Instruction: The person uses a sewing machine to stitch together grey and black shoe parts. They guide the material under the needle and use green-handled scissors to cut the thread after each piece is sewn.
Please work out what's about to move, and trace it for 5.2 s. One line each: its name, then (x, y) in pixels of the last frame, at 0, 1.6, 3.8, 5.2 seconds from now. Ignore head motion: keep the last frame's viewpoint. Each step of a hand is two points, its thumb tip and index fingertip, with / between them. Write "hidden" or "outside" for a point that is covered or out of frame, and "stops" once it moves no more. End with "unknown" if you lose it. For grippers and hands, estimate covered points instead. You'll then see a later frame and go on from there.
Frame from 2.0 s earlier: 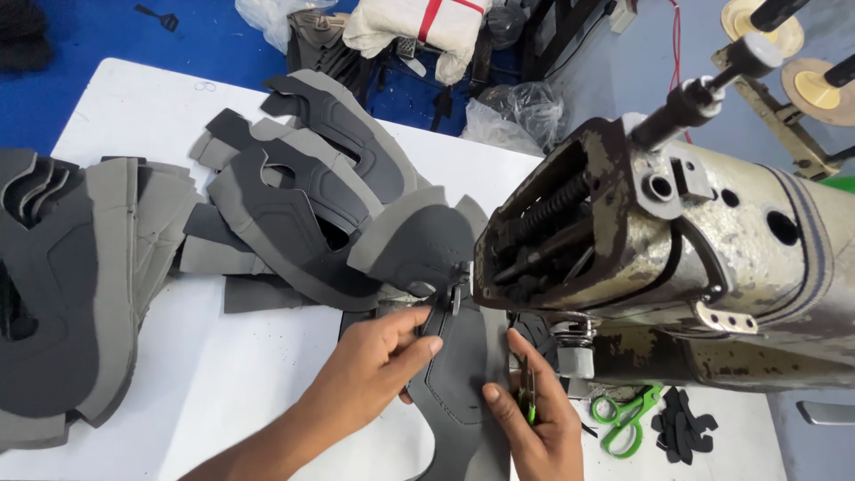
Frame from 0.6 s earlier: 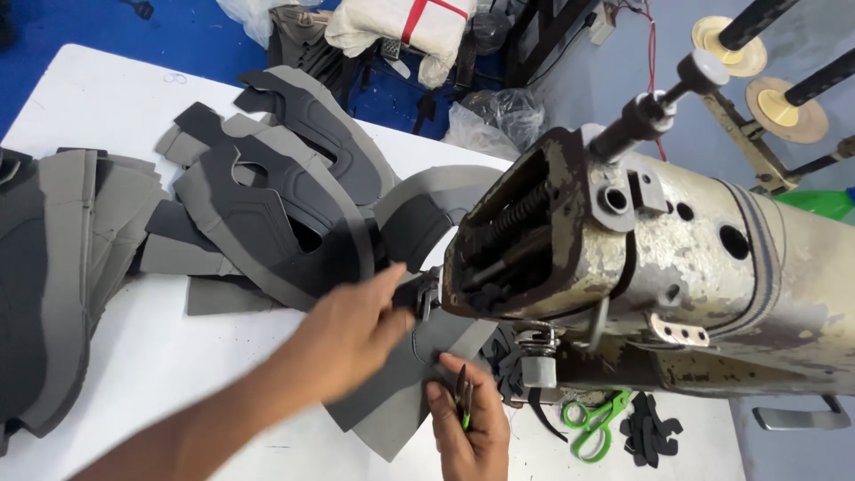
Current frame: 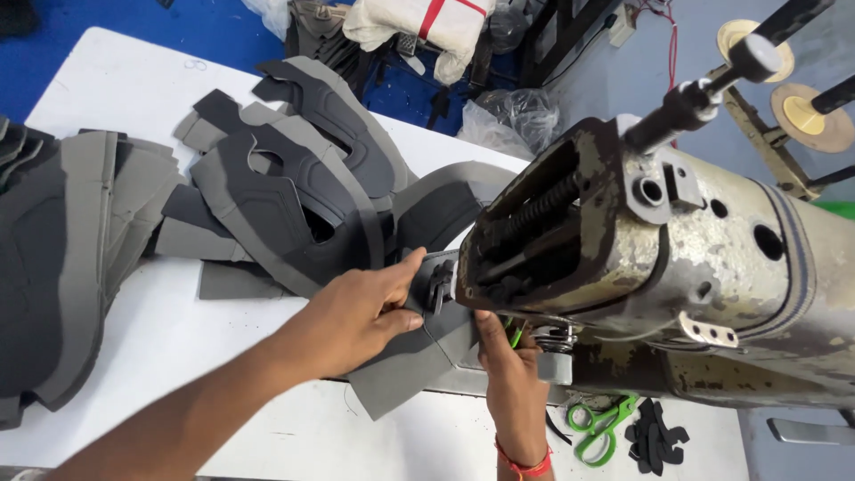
green thread snips: (517, 334) (531, 370) hidden outside
grey and black shoe upper: (434, 274) (433, 225) (402, 254) (402, 254)
grey and black shoe upper: (29, 274) (29, 274) (390, 444) (378, 457)
curved black fabric strip: hidden hidden (695, 473) (376, 439)
left hand: (419, 322)/(425, 243) (440, 261)/(433, 213) outside/(322, 459) outside/(365, 471)
right hand: (487, 313)/(479, 324) (523, 362)/(539, 341) outside/(706, 470) outside/(414, 437)

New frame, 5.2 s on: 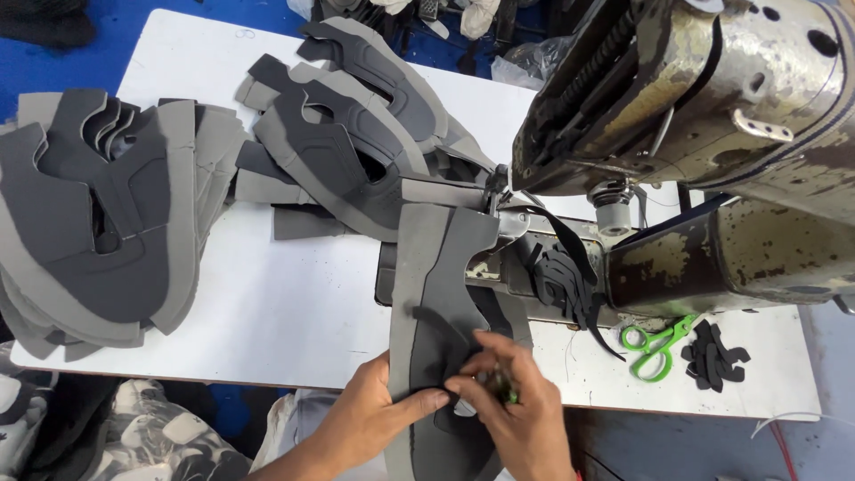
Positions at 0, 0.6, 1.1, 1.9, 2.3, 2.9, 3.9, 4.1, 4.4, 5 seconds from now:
green thread snips: (505, 387) (569, 395) (570, 399) (565, 395) (597, 394) (558, 368) (518, 326) (506, 295) (501, 282) (515, 253)
grey and black shoe upper: (454, 347) (479, 346) (482, 345) (484, 328) (495, 341) (493, 350) (427, 307) (419, 262) (422, 239) (434, 238)
left hand: (444, 397)/(440, 373) (440, 388)/(442, 360) (443, 386)/(444, 355) (439, 370)/(429, 330) (455, 401)/(447, 354) (463, 420)/(460, 362) (475, 281)/(465, 279) (468, 248)/(457, 245) (468, 228)/(471, 228) (471, 212)/(469, 217)
right hand: (460, 381)/(483, 336) (529, 378)/(535, 358) (533, 377)/(542, 363) (529, 375)/(542, 357) (555, 370)/(561, 343) (506, 365)/(516, 341) (476, 314)/(481, 323) (466, 282)/(467, 291) (462, 266)/(464, 279) (479, 239)/(478, 253)

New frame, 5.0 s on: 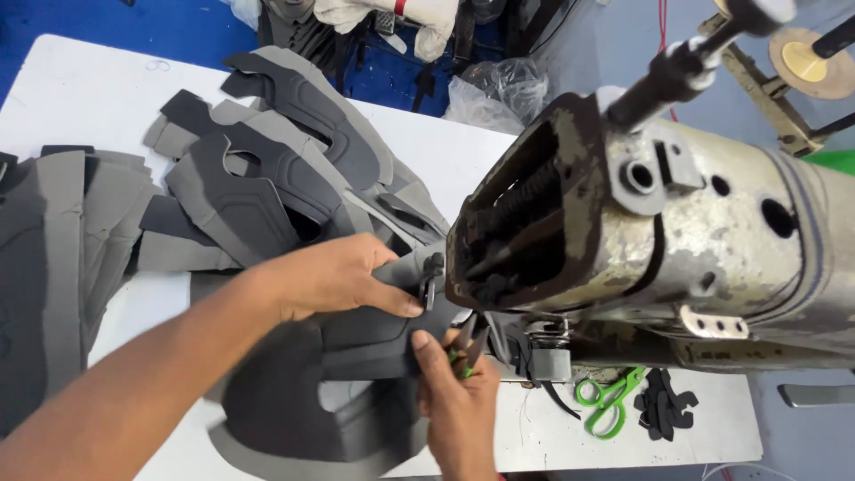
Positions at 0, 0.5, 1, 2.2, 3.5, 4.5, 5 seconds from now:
green thread snips: (464, 353) (475, 348) (490, 358) (544, 475) (488, 452) (393, 380) (339, 339)
grey and black shoe upper: (401, 220) (401, 220) (401, 220) (401, 220) (401, 220) (308, 184) (286, 209)
grey and black shoe upper: (358, 367) (376, 360) (402, 351) (451, 355) (443, 309) (420, 307) (420, 307)
left hand: (413, 313)/(413, 310) (403, 332)/(402, 301) (407, 314)/(413, 288) (420, 371)/(418, 350) (421, 318)/(424, 290) (324, 261)/(313, 239) (301, 311)/(277, 280)
right hand: (424, 334)/(422, 350) (435, 334)/(429, 338) (458, 331)/(456, 344) (493, 432)/(541, 396) (540, 382)/(506, 365) (427, 412)/(428, 411) (341, 353)/(341, 355)

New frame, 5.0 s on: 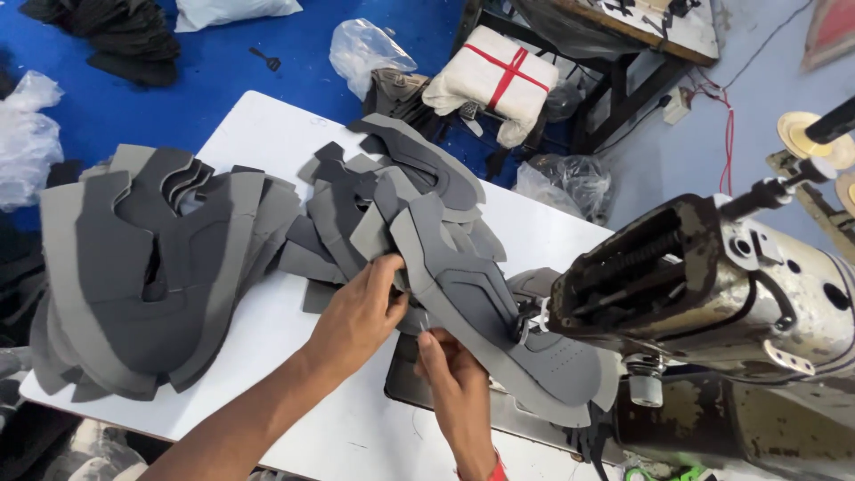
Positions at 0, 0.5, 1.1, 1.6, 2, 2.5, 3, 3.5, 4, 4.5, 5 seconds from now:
green thread snips: (426, 330) (408, 322) (415, 326) (420, 330) (389, 314) (435, 442) (577, 369) (578, 362) (574, 366) (582, 434) (592, 396)
grey and black shoe upper: (394, 220) (387, 232) (373, 226) (369, 231) (371, 232) (369, 198) stops
grey and black shoe upper: (494, 314) (494, 314) (494, 314) (494, 314) (494, 314) (494, 314) (487, 329) (488, 331) (487, 322) (500, 333) (506, 320)
left hand: (405, 298)/(396, 267) (392, 299)/(396, 277) (387, 300)/(390, 271) (388, 276)/(387, 258) (374, 317)/(370, 310) (394, 255)/(405, 237) (502, 329)/(496, 297) (501, 331)/(494, 297) (500, 314)/(500, 285) (497, 387)/(491, 327) (502, 353)/(493, 302)
right hand: (429, 340)/(423, 345) (417, 313)/(402, 335) (410, 309)/(398, 328) (418, 334)/(415, 345) (396, 316)/(393, 340) (398, 426)/(423, 392) (547, 354)/(555, 333) (551, 345)/(549, 338) (547, 351)/(557, 333) (543, 424)/(568, 386) (554, 385)/(575, 358)

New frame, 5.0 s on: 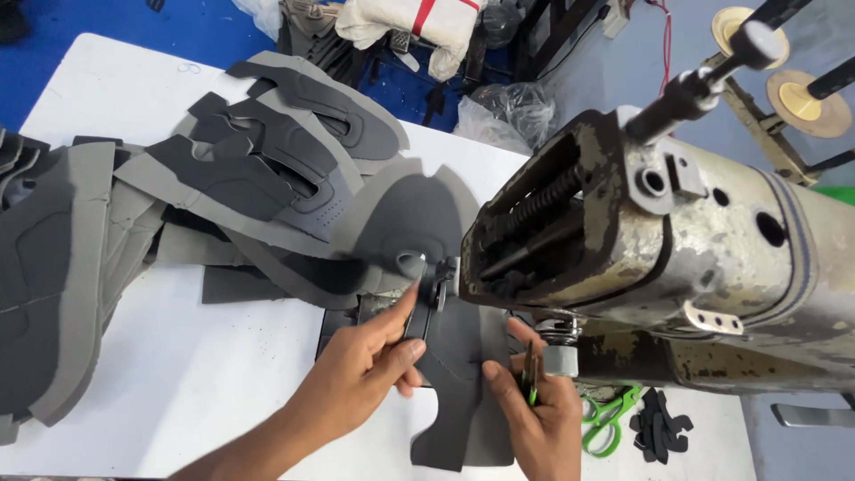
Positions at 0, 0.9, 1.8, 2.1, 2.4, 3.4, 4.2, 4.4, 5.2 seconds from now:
green thread snips: (530, 377) (492, 371) (515, 350) (508, 378) hidden hidden hidden outside (439, 467)
grey and black shoe upper: (438, 301) (443, 286) (450, 274) (446, 245) (442, 236) (396, 257) stops
grey and black shoe upper: (29, 281) (29, 281) (29, 281) (29, 281) (29, 281) (27, 270) (452, 433) (428, 418) (382, 425)
curved black fabric strip: hidden hidden hidden hidden hidden hidden hidden (572, 475) (382, 437)
left hand: (421, 349)/(415, 287) (430, 341)/(415, 282) (430, 272)/(455, 258) (438, 272)/(432, 239) (435, 259)/(426, 226) outside outside/(328, 473) outside/(382, 470) outside
right hand: (490, 369)/(512, 335) (459, 361)/(468, 331) (486, 325)/(491, 323) (492, 357)/(482, 350) (537, 348)/(546, 341) unknown

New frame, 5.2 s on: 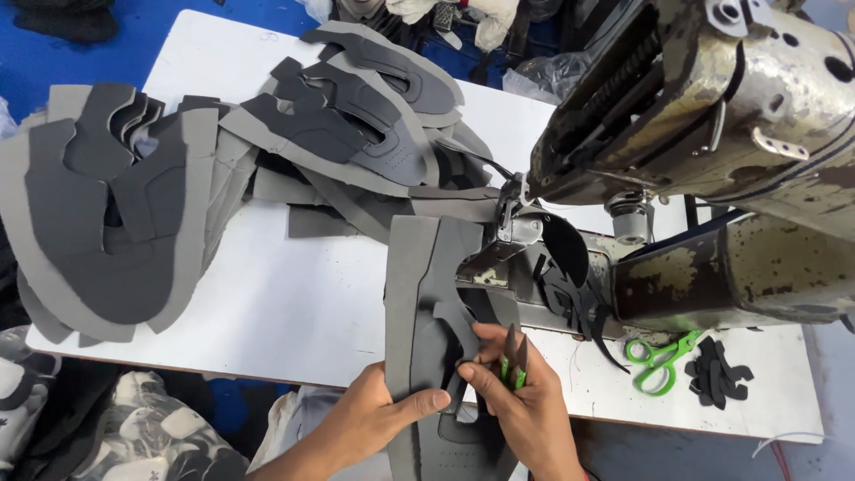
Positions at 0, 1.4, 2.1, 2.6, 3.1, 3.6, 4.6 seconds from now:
green thread snips: (513, 363) (531, 353) (550, 345) (604, 345) (536, 344) (558, 370) (512, 302)
grey and black shoe upper: (448, 354) (459, 338) (466, 337) (479, 342) (477, 346) (494, 344) (438, 266)
left hand: (445, 399)/(431, 395) (452, 404)/(453, 374) (454, 395)/(448, 357) (458, 396)/(445, 360) (463, 405)/(459, 371) (480, 380)/(476, 356) (488, 241)/(492, 241)
right hand: (467, 369)/(477, 331) (480, 352)/(491, 322) (515, 336)/(507, 316) (574, 331)/(564, 315) (490, 343)/(494, 321) (510, 345)/(522, 332) (474, 289)/(473, 297)

